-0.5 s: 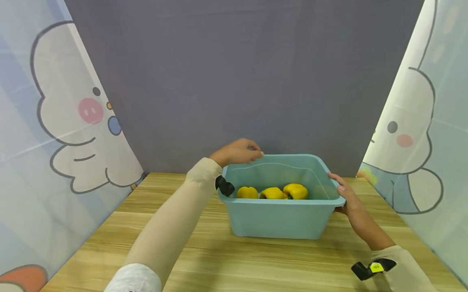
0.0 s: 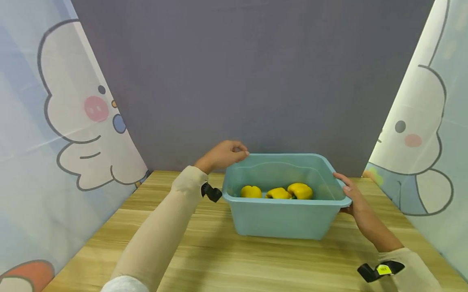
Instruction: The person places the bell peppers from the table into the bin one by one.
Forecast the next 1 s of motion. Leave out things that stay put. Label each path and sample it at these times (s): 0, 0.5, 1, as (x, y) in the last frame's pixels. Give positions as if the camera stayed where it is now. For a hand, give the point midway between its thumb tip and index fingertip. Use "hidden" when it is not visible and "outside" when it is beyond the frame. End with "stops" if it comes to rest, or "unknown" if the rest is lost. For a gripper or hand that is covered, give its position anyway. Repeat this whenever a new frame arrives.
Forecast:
left hand: (248, 154) (228, 160) (214, 173)

